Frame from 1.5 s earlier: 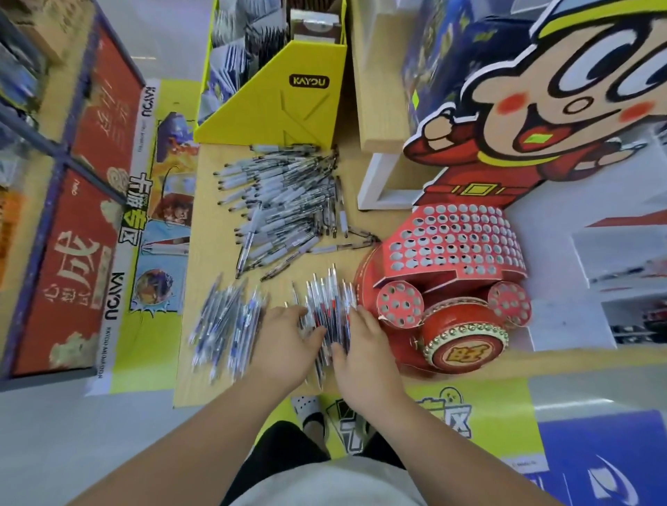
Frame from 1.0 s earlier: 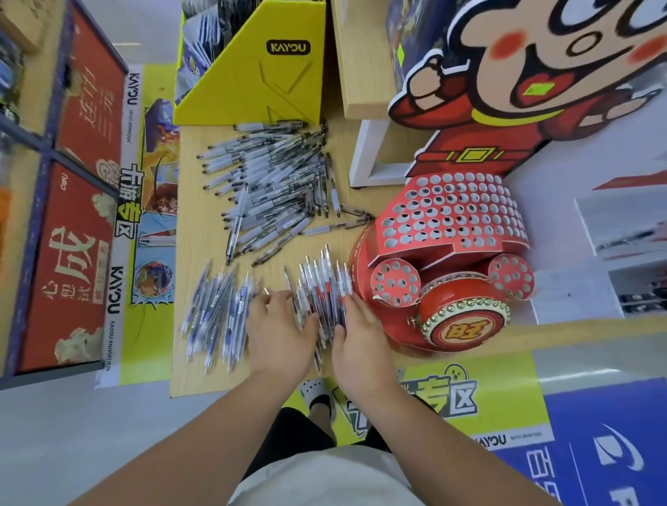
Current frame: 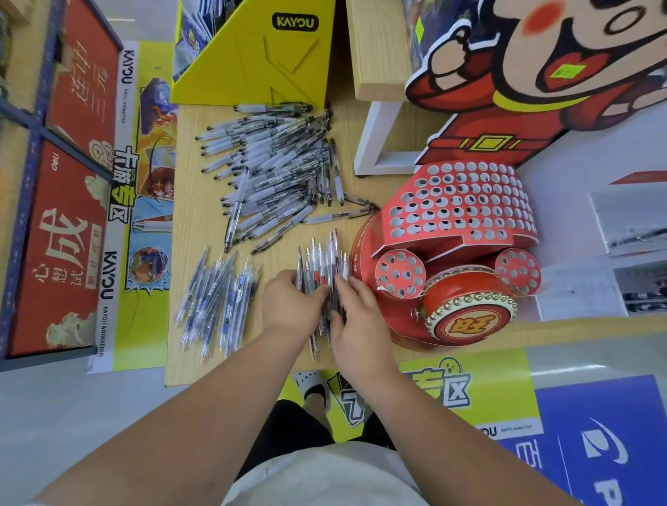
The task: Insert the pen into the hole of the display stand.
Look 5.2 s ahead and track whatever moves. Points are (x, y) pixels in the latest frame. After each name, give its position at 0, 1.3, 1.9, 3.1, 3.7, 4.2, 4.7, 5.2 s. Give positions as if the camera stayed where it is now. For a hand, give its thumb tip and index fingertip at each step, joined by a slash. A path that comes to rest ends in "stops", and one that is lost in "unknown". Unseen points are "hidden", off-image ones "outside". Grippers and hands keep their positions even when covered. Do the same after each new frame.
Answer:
bunch of clear pens: (321, 287) (321, 293) (312, 288) (311, 280) (480, 238) outside outside outside
clear gel pen: hidden hidden hidden hidden (567, 285) outside outside outside
left hand: (324, 280)/(295, 271) (325, 280)/(312, 278) (316, 282)/(314, 277) (321, 259)/(331, 242) (521, 233)/(501, 197) outside/(664, 187) outside outside
right hand: (337, 311)/(337, 274) (335, 304)/(329, 282) (333, 299)/(322, 277) (321, 269)/(324, 237) (510, 221)/(500, 172) outside unknown

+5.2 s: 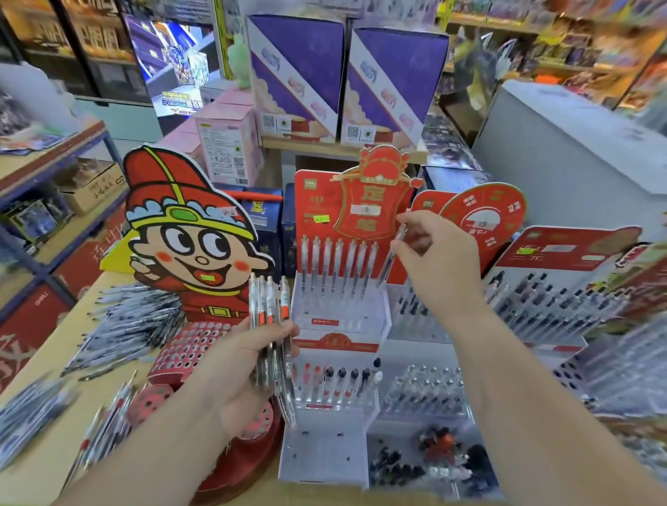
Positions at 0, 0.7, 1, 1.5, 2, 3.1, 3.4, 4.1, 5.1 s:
bunch of clear pens: (271, 339) (263, 343) (268, 343) (269, 346) (274, 350) (263, 350) (247, 352) (212, 355) (215, 348)
clear gel pen: (392, 256) (390, 255) (389, 257) (388, 255) (382, 268) stops
clear gel pen: hidden hidden hidden hidden hidden (288, 341) (275, 353) (320, 271) (300, 264)
left hand: (296, 329)/(298, 321) (287, 331)/(291, 319) (293, 333)/(298, 326) (293, 336)/(294, 326) (298, 339)/(300, 325) (295, 357)/(300, 337) (272, 370)/(285, 350) (234, 336)/(251, 327) (234, 331)/(246, 319)
right hand: (394, 239)/(397, 214) (391, 234)/(398, 211) (390, 235)/(397, 218) (389, 232)/(397, 216) (383, 249)/(388, 237) (322, 287)/(322, 289) (284, 306)/(280, 318) (339, 255)/(329, 250) (298, 253)/(304, 244)

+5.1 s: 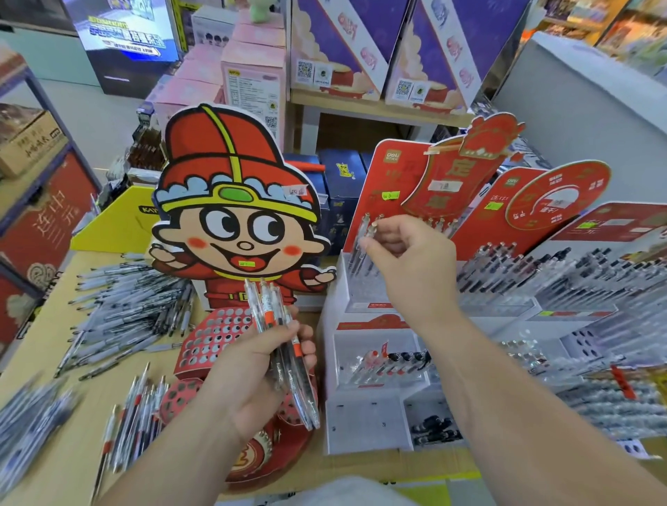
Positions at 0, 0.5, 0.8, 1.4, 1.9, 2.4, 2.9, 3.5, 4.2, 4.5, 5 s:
bunch of clear pens: (281, 346) (281, 345) (286, 349) (284, 347) (302, 342) (311, 336) (295, 342) (294, 345) (302, 339) (311, 334) (315, 335)
clear gel pen: hidden hidden hidden (301, 357) (338, 332) (375, 292) (397, 242) (376, 249) (371, 252) stops
clear gel pen: hidden hidden hidden hidden hidden hidden hidden hidden (321, 328) (341, 328) (370, 301)
left hand: (303, 327)/(307, 311) (303, 324)/(312, 318) (310, 328)/(321, 328) (317, 329)/(321, 325) (337, 342)/(341, 332) (346, 336)/(346, 325) (316, 309)/(322, 324) (316, 318)/(322, 322) (329, 331)/(330, 329) (346, 332)/(339, 326) (341, 311)/(341, 318)
right hand: (365, 236)/(371, 226) (361, 238)/(366, 227) (362, 236)/(367, 227) (321, 288)/(321, 285) (348, 287)/(353, 295) (395, 271)/(391, 269) (407, 229)/(409, 227) (378, 239)/(380, 238) (373, 261)/(372, 262) (350, 289)/(353, 300) (392, 266)/(386, 264)

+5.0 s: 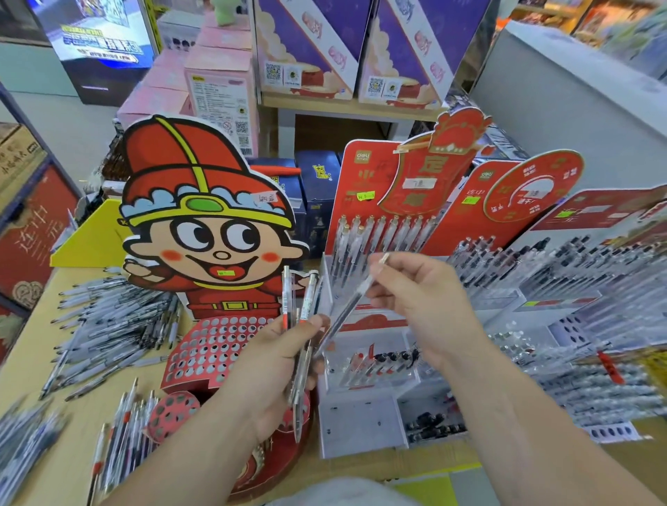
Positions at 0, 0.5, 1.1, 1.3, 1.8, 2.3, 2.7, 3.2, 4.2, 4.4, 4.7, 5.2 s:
bunch of clear pens: (299, 342) (294, 341) (291, 342) (293, 342) (300, 340) (308, 346) (303, 347) (307, 342) (303, 338) (302, 336) (304, 332) (311, 333)
clear gel pen: (351, 305) (380, 245) (365, 251) stops
clear gel pen: hidden hidden hidden hidden (313, 335) (347, 318) (372, 298) (359, 322) (388, 247) (385, 248) (378, 253) (379, 254)
left hand: (324, 317)/(325, 322) (301, 313)/(323, 321) (300, 315)/(321, 320) (303, 315)/(325, 320) (315, 315)/(334, 319) (334, 326)/(336, 337) (333, 330)/(337, 333) (335, 329)/(332, 329) (318, 310)/(336, 316) (315, 308)/(335, 314) (321, 304)/(339, 310) (334, 311)/(346, 308)
right hand: (372, 267)/(366, 265) (393, 224)/(393, 202) (372, 242)/(372, 224) (370, 242)/(373, 226) (370, 246)/(376, 239) (371, 268)/(370, 275) (403, 262)/(402, 268) (354, 336)/(351, 310) (388, 239)/(395, 235) (382, 245)/(391, 246) (376, 251)/(379, 253) (386, 246)/(390, 246)

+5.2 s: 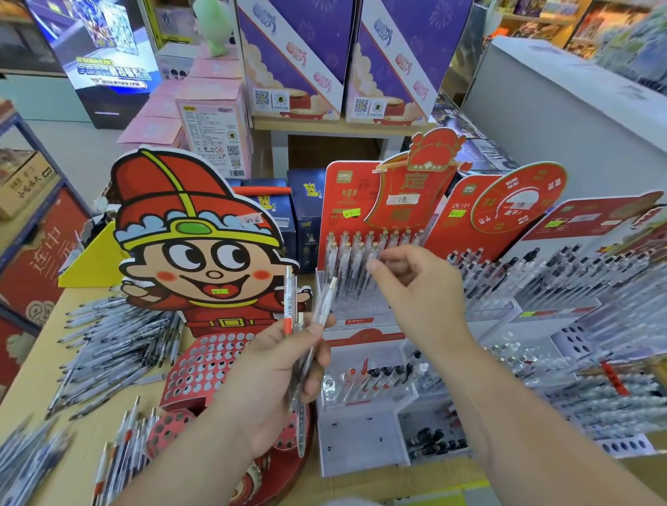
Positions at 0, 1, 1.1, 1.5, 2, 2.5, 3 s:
bunch of clear pens: (300, 349) (307, 362) (307, 361) (302, 363) (304, 360) (300, 359) (330, 342)
clear gel pen: (316, 334) (409, 251) (399, 259) (391, 258) (381, 267) stops
left hand: (322, 328)/(335, 324) (317, 332)/(338, 326) (317, 335)/(339, 328) (311, 333)/(332, 325) (314, 332)/(335, 331) (310, 328)/(329, 332) (344, 327)/(360, 334)
right hand: (373, 261)/(378, 261) (422, 230)/(423, 225) (409, 234)/(410, 229) (402, 235)/(401, 228) (386, 251)/(387, 241) (384, 253)/(388, 257) (355, 297)/(356, 295)

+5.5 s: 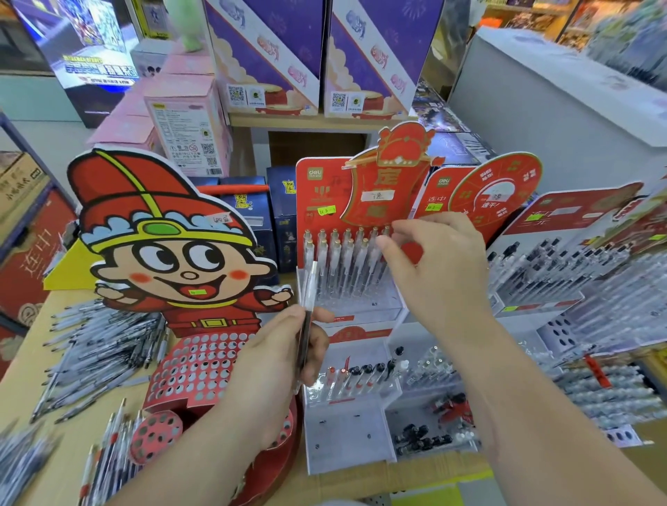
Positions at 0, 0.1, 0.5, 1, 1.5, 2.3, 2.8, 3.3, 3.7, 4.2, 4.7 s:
clear gel pen: hidden (323, 304) (376, 296) (414, 239) (390, 257) (384, 265) (379, 265) hidden hidden hidden hidden
right hand: (380, 237)/(392, 232) (376, 241)/(382, 238) (385, 271)/(387, 273) (428, 218)/(433, 210) (393, 239)/(395, 230) (383, 250)/(393, 233) (266, 358)/(274, 337) (97, 501)/(109, 464) outside/(70, 484) (71, 505)/(113, 457) (104, 482)/(129, 444)

